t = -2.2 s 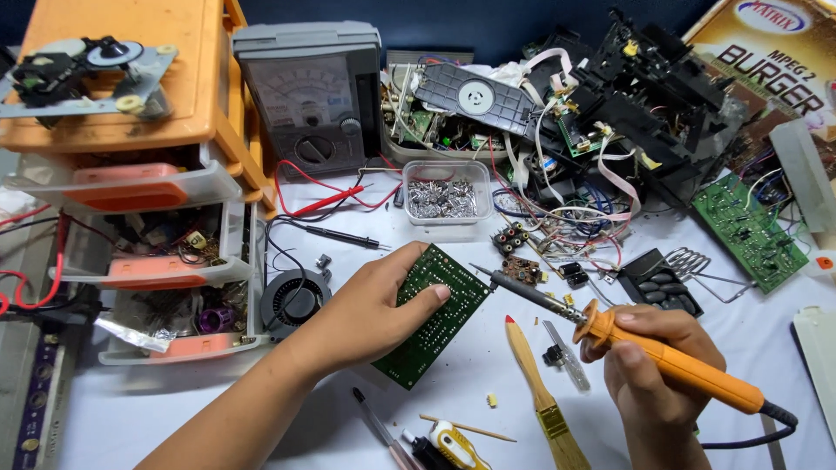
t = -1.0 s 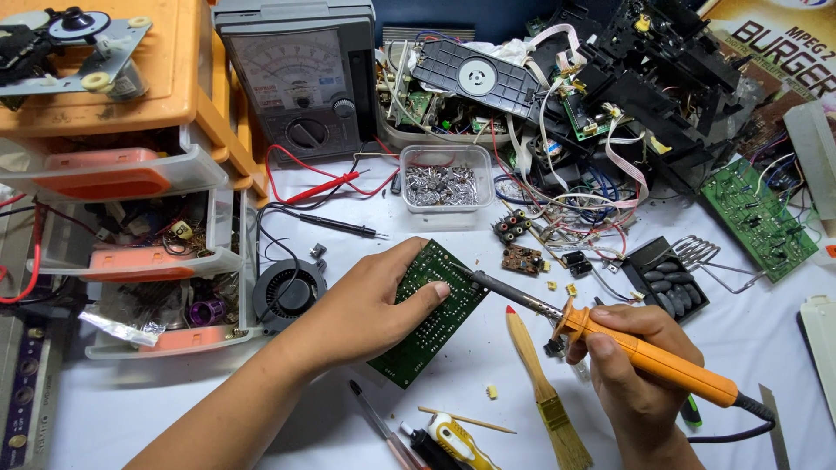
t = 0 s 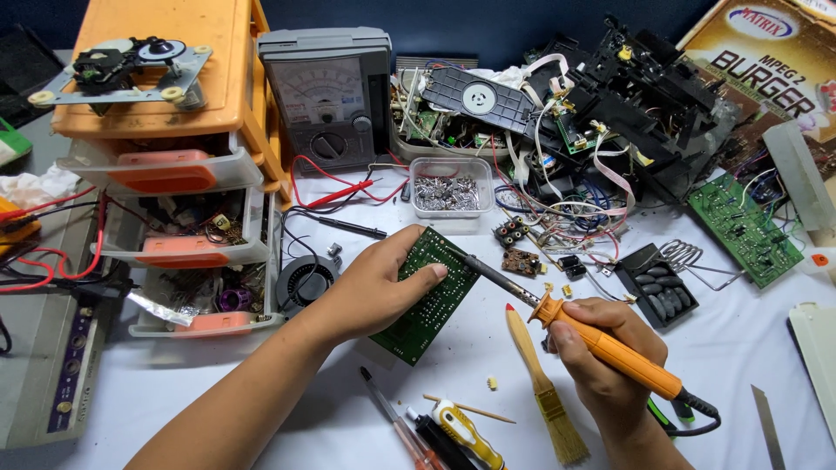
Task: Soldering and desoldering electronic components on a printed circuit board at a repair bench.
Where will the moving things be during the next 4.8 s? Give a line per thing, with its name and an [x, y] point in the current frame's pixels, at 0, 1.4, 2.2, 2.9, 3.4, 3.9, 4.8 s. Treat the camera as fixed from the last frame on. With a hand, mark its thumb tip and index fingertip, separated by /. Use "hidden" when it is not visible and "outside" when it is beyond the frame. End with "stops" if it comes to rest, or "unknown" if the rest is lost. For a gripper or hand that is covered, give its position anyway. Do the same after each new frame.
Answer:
green and brown circuit board: [425, 298] [442, 261] [475, 287] [473, 277] [430, 262] [435, 265] [432, 274]
orange soldering iron: [577, 328] [650, 316] [708, 308] [712, 310] [708, 306] [708, 305] [685, 308]
left hand: [441, 266]/[436, 235] [438, 270]/[445, 248] [459, 286]/[475, 289] [454, 280]/[469, 274] [485, 290]/[462, 307] [491, 311]/[469, 322] [443, 255]/[442, 233]
right hand: [560, 323]/[568, 311] [658, 322]/[662, 312] [720, 313]/[723, 307] [727, 314]/[731, 308] [725, 309]/[729, 305] [724, 311]/[730, 305] [700, 313]/[702, 303]

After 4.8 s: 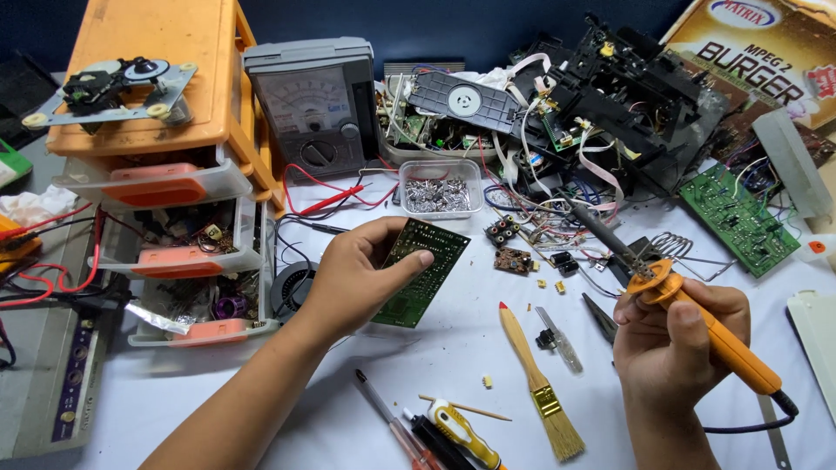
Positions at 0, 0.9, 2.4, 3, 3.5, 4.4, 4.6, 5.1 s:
green and brown circuit board: [418, 274] [416, 302] stops
orange soldering iron: [669, 298] [572, 332] [569, 334] [569, 333] [570, 331] stops
left hand: [428, 255]/[427, 234] [423, 264]/[420, 240] [427, 270]/[421, 282] [425, 268]/[428, 270] [425, 268]/[407, 282] [428, 269]/[401, 281] [427, 270]/[402, 281] [427, 273]/[430, 244]
right hand: [683, 302]/[687, 292] [553, 336]/[568, 316] [551, 331]/[562, 315] [554, 330]/[563, 316] [552, 328]/[561, 314] [558, 328]/[565, 314] [559, 327]/[567, 313] [564, 328]/[572, 314]

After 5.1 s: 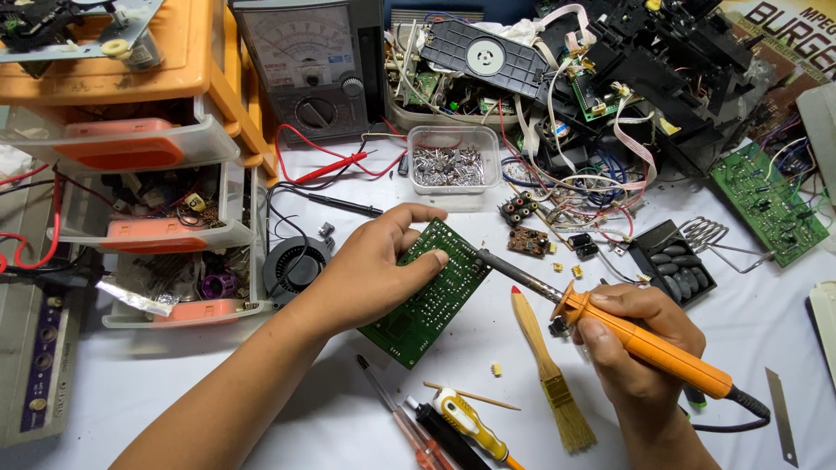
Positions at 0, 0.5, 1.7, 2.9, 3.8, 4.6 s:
green and brown circuit board: [426, 295] [429, 289] [455, 262] [467, 254] [473, 267] [439, 253]
orange soldering iron: [604, 324] [638, 317] [682, 320] [684, 334] [684, 348] [655, 355]
left hand: [441, 257]/[444, 224] [443, 253]/[434, 217] [473, 307]/[476, 311] [456, 274]/[446, 280] [470, 294]/[478, 282] [442, 262]/[444, 242]
right hand: [590, 322]/[600, 307] [635, 320]/[646, 308] [681, 323]/[698, 313] [686, 337]/[704, 325] [680, 354]/[699, 336] [656, 368]/[671, 348]

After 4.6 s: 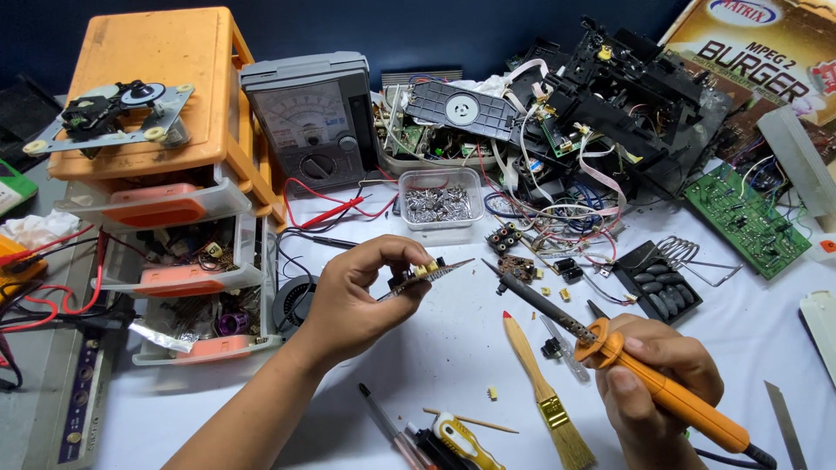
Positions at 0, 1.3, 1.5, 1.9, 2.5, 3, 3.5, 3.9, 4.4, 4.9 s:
green and brown circuit board: [421, 277] [416, 310] [412, 320] stops
orange soldering iron: [623, 359] [593, 373] [588, 369] [575, 354] [571, 348] stops
left hand: [425, 285]/[424, 266] [428, 291]/[429, 267] [429, 293]/[434, 274] [427, 293]/[433, 283] [429, 293]/[431, 287] [428, 293]/[434, 284] [428, 292]/[434, 280] stops
right hand: [625, 371]/[637, 352] [583, 379]/[594, 360] [575, 369]/[583, 349] [560, 357]/[569, 334] [555, 350]/[564, 329] stops

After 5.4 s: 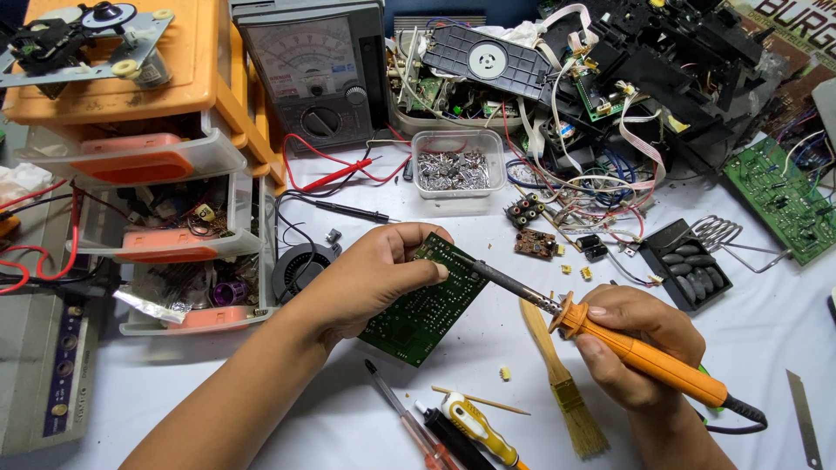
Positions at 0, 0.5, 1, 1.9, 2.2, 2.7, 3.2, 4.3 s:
green and brown circuit board: [422, 302] [427, 283] [472, 292] [489, 310] [484, 297] [468, 277] [477, 288] [459, 287]
orange soldering iron: [602, 334] [641, 336] [750, 324] [761, 329] [791, 322] outside outside outside
left hand: [446, 273]/[454, 253] [436, 262]/[444, 239] [456, 310]/[479, 291] [486, 324]/[489, 316] [479, 311]/[482, 304] [463, 292]/[477, 283] [483, 331]/[492, 322] [502, 366]/[484, 353]
right hand: [587, 338]/[597, 313] [630, 340]/[639, 319] [725, 324]/[734, 307] [731, 327]/[742, 312] [759, 320]/[768, 306] outside outside [827, 258]/[824, 276]

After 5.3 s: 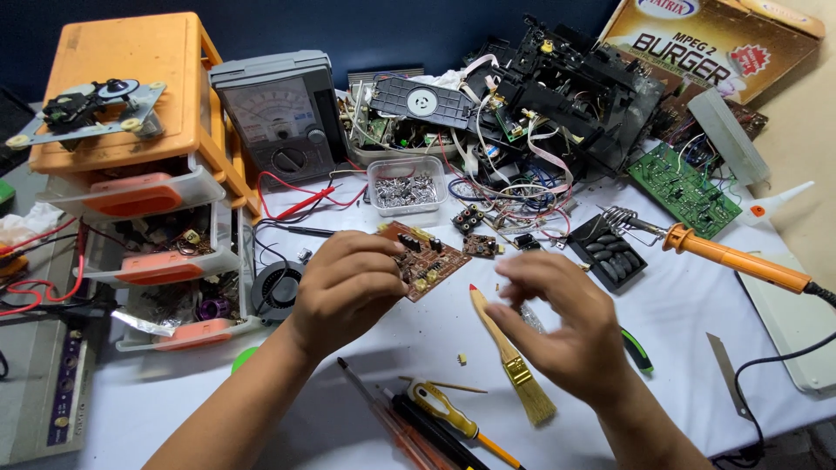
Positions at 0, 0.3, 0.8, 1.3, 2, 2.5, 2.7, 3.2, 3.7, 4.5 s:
green and brown circuit board: [415, 261] [420, 268] [425, 269] [419, 259] [400, 260] [432, 280] [435, 282] [436, 277] [429, 301] [409, 312]
left hand: [405, 286]/[399, 291] [414, 273]/[400, 285] [406, 281]/[396, 288] [401, 287]/[404, 290] [421, 287]/[430, 297] [422, 294]/[420, 278] [422, 295]/[430, 280] [426, 301]/[435, 292] [422, 302]/[428, 271] [415, 282]/[420, 262]
right hand: [489, 310]/[501, 274] [463, 279]/[464, 262] [464, 295]/[471, 284] [466, 298]/[468, 282] [454, 286]/[456, 283] [475, 287]/[476, 284] [476, 290]/[479, 286] [478, 296]/[481, 291] [474, 292]/[476, 284] [462, 292]/[460, 274]

